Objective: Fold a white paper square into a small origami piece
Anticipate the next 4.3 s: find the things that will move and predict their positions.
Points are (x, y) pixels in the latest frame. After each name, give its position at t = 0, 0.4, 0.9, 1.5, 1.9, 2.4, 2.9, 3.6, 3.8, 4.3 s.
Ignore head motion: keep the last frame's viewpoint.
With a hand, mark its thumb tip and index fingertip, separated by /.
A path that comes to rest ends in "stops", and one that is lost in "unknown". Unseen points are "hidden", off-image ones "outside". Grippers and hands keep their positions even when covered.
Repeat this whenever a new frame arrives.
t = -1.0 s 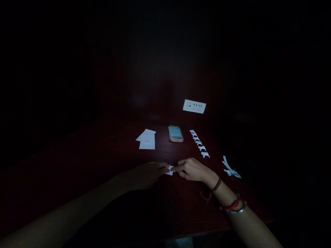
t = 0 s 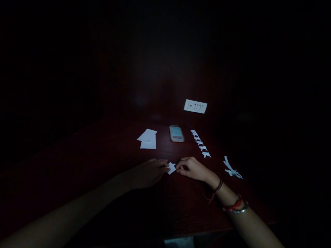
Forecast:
left hand: (161, 175)/(172, 170) (165, 179)/(173, 174) (166, 179)/(174, 175) (168, 177)/(174, 173) (170, 173)/(173, 173) (168, 171)/(172, 173) (170, 176)/(172, 172) (169, 175)/(170, 173) (170, 174)/(171, 173) (165, 173)/(174, 174)

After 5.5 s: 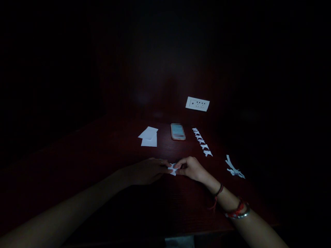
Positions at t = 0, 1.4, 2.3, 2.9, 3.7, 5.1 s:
right hand: (176, 173)/(174, 169) (181, 173)/(175, 176) (180, 172)/(175, 172) (182, 173)/(179, 176) (180, 174)/(174, 176) (181, 174)/(178, 175)

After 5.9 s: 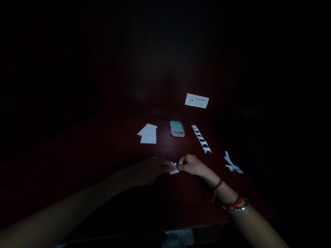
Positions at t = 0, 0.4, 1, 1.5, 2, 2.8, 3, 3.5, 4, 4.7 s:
small folded white origami paper: (174, 168) (174, 167) (172, 167) (169, 165) (170, 165) stops
left hand: (159, 173)/(177, 171) (160, 171)/(177, 170) (158, 171)/(175, 170) (166, 168)/(171, 164) (165, 174)/(171, 169) (166, 175)/(176, 167) (166, 173)/(175, 167) (166, 170)/(176, 167) (163, 169)/(174, 166) (159, 169)/(174, 167)
right hand: (179, 168)/(179, 170) (181, 165)/(178, 168) (184, 171)/(178, 174) (176, 171)/(172, 168) (176, 169)/(174, 167) (178, 163)/(177, 166) (178, 161)/(177, 164) (176, 161)/(177, 162) (181, 165)/(173, 165) (181, 162)/(175, 161)

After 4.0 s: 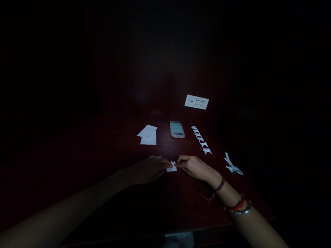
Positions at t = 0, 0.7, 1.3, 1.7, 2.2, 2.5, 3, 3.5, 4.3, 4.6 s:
left hand: (164, 171)/(174, 168) (160, 171)/(175, 169) (162, 173)/(177, 171) (162, 173)/(178, 170) (160, 170)/(177, 169) (158, 170)/(175, 168) (166, 165)/(173, 159) (167, 165)/(171, 163) (168, 164)/(171, 157) (168, 173)/(177, 171)
right hand: (182, 167)/(174, 167) (182, 163)/(176, 163) (181, 168)/(178, 170) (181, 169)/(177, 170) (182, 168)/(174, 169) (185, 166)/(179, 167) (177, 170)/(173, 165) (177, 166)/(175, 164) (175, 163)/(174, 159) (178, 164)/(177, 157)

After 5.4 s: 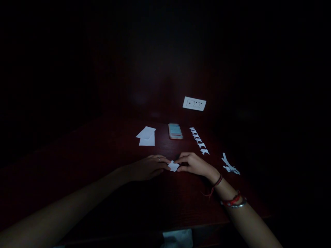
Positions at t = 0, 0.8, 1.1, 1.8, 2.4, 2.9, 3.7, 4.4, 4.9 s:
left hand: (163, 171)/(172, 170) (165, 171)/(175, 169) (165, 172)/(174, 169) (164, 175)/(173, 170) (164, 174)/(174, 171) (164, 173)/(175, 171) (158, 171)/(173, 171) (157, 170)/(173, 171) (152, 166)/(171, 168)
right hand: (179, 171)/(174, 164) (178, 167)/(175, 170) (178, 168)/(176, 169) (176, 173)/(175, 171) (177, 168)/(176, 170) (177, 168)/(176, 170) (176, 166)/(179, 166) (177, 173)/(172, 170) (176, 172)/(171, 170)

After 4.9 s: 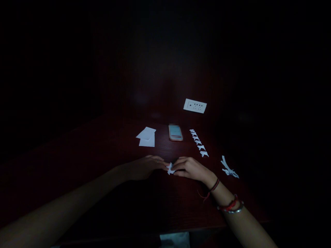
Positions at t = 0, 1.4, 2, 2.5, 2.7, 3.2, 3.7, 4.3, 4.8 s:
left hand: (151, 168)/(170, 170) (157, 170)/(171, 171) (154, 169)/(172, 171) (158, 172)/(173, 174) (161, 175)/(174, 174) (157, 175)/(174, 176) (157, 173)/(172, 175) (155, 172)/(171, 176) (159, 171)/(174, 173)
right hand: (176, 175)/(170, 172) (175, 171)/(170, 171) (173, 169)/(171, 168) (171, 169)/(171, 168) (172, 170)/(172, 168) (175, 168)/(173, 167) (174, 171)/(173, 169) (179, 166)/(173, 161) (174, 171)/(171, 161)

